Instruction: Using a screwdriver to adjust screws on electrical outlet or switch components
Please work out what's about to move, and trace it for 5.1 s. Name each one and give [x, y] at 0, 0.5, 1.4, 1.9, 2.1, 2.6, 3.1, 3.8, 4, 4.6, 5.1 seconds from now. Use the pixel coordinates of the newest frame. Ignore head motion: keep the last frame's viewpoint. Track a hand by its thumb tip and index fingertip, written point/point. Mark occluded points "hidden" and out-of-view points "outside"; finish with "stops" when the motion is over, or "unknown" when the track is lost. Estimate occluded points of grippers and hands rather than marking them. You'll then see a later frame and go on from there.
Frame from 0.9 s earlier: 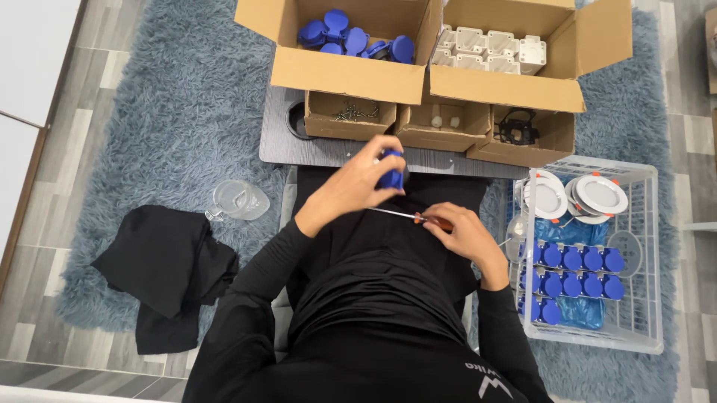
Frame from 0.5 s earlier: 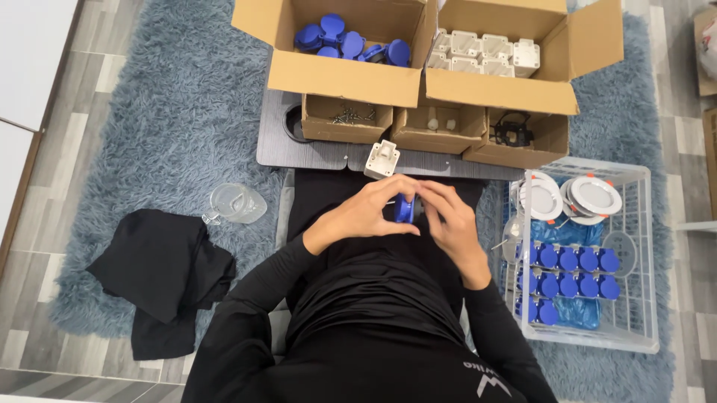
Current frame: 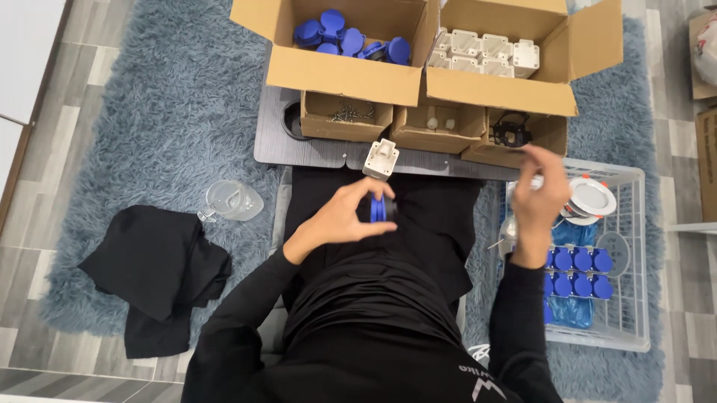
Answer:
blue and black socket: [382, 209] [380, 229] [363, 222] [327, 191] [314, 182] [308, 186] [307, 191] [305, 179] [304, 177] [310, 183] [311, 183]
orange-handled screwdriver: hidden hidden hidden [394, 235] [364, 231] [388, 219] [382, 219] [369, 218] [369, 217] [368, 223] [369, 226]
left hand: [392, 230]/[377, 202] [386, 244]/[381, 220] [356, 218]/[379, 210] [305, 174]/[331, 169] [288, 169]/[315, 165] [290, 175]/[315, 175] [325, 178]/[321, 183] [325, 163]/[319, 176] [326, 163]/[318, 175] [331, 170]/[323, 182] [332, 169]/[324, 183]
right hand: [529, 154]/[520, 148] [401, 207]/[388, 197] [381, 208]/[379, 210] [388, 240]/[375, 227] [375, 256]/[365, 226] [408, 238]/[405, 217] [400, 233]/[398, 216] [388, 234]/[380, 223] [387, 235]/[382, 224] [389, 238]/[379, 230] [391, 238]/[378, 232]

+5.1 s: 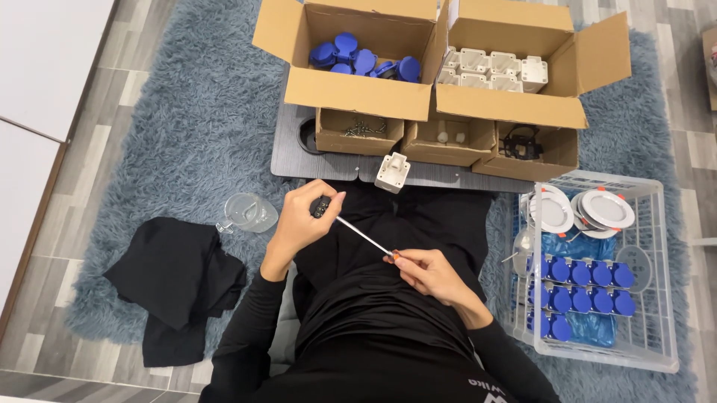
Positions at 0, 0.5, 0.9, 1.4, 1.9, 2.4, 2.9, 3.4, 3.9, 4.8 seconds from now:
blue and black socket: [323, 206] [323, 201] [330, 206] [327, 211] [319, 203] [322, 202] [311, 194] [345, 199] [386, 228] [383, 225]
orange-handled screwdriver: [380, 247] [382, 240] [386, 246] [385, 251] [379, 246] [378, 246] [373, 239] [397, 225] hidden hidden
left hand: [343, 193]/[336, 206] [340, 186]/[335, 199] [350, 193]/[342, 204] [348, 196]/[338, 210] [340, 189]/[332, 201] [340, 188]/[332, 204] [329, 184]/[325, 188] [352, 200]/[356, 185] [377, 203]/[395, 216] [381, 211]/[393, 213]
right hand: [401, 259]/[388, 253] [396, 260]/[396, 246] [406, 257]/[395, 254] [406, 260]/[394, 263] [397, 262]/[391, 251] [393, 260]/[386, 254] [397, 253]/[390, 246] [418, 225]/[417, 215] [373, 241]/[386, 204] [369, 239]/[389, 202]

